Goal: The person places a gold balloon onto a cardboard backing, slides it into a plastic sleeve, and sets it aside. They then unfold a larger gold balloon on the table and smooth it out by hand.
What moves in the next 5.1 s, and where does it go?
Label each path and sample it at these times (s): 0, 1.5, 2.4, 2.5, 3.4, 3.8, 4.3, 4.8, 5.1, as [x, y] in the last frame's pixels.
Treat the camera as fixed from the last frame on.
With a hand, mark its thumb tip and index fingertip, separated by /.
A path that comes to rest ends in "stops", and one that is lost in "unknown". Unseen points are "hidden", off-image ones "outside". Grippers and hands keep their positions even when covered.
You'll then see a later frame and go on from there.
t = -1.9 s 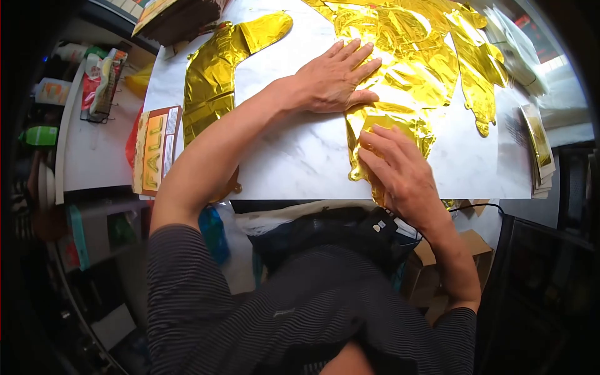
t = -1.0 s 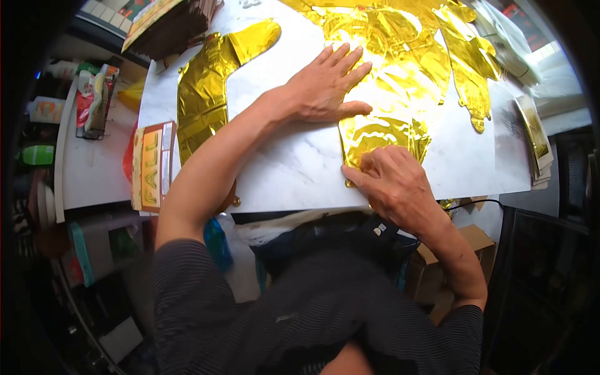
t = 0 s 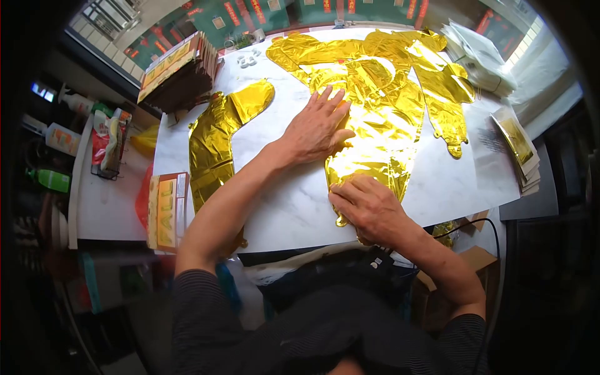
large gold foil balloon: [370, 114] [370, 111] [364, 111] [365, 111] [375, 112] [374, 113] [368, 113] [360, 116] [354, 115]
right hand: [348, 213]/[335, 196] [384, 71]/[392, 79] [338, 101]/[337, 91] [342, 99]/[340, 91] [415, 98]/[426, 93] [409, 94]/[419, 92] [403, 99]/[409, 108] [342, 88]/[351, 98] [354, 93]/[348, 94]

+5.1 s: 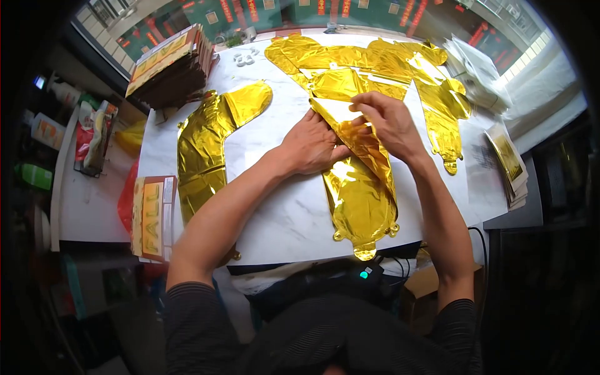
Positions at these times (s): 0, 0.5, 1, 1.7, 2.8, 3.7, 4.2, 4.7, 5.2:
left hand: [353, 152]/[358, 121] [353, 153]/[355, 121] [353, 149]/[348, 112] [354, 149]/[347, 114] [354, 149]/[364, 125] [352, 148]/[365, 127] [352, 152]/[358, 121] [319, 167]/[321, 149] [340, 180]/[351, 141]
right hand: [360, 105]/[353, 105] [335, 103]/[346, 68] [344, 71]/[348, 69] [352, 51]/[349, 44] [384, 131]/[373, 109] [370, 146]/[363, 122] [363, 147]/[357, 127] stops

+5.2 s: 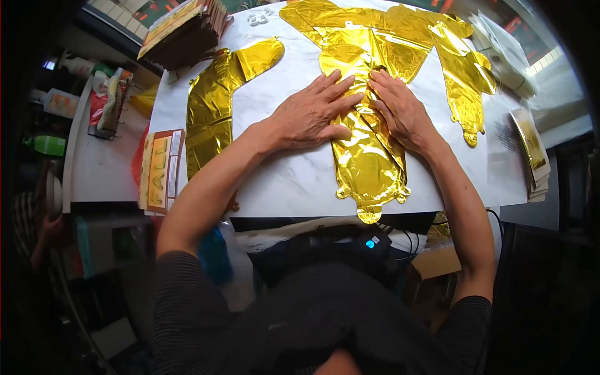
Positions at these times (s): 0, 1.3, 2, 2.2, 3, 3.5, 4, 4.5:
right hand: [377, 102]/[371, 81] [428, 189]/[407, 166] [388, 106]/[379, 81] [386, 99]/[377, 77] [420, 171]/[396, 146] [445, 186]/[427, 168] [362, 190]/[337, 172] [387, 111]/[381, 88]

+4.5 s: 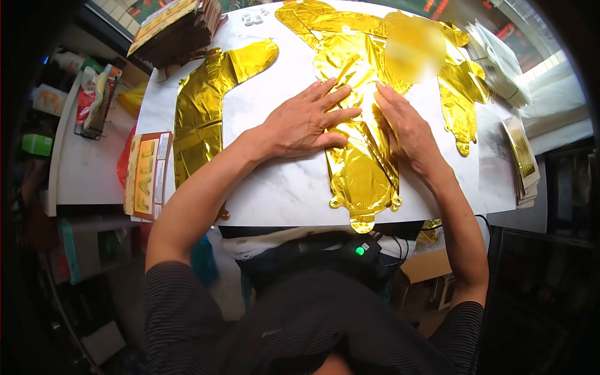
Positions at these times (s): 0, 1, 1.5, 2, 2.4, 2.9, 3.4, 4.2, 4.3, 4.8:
left hand: [345, 143]/[359, 107] [336, 104]/[338, 71] [333, 62]/[318, 49] [342, 47]/[335, 53] [340, 50]/[335, 48] [334, 68]/[324, 55] [342, 59]/[340, 63] [363, 65]/[346, 52] [359, 70]/[345, 49] [354, 69]/[341, 53]
right hand: [383, 119]/[377, 96] [365, 115]/[370, 86] [364, 115]/[371, 87] unknown

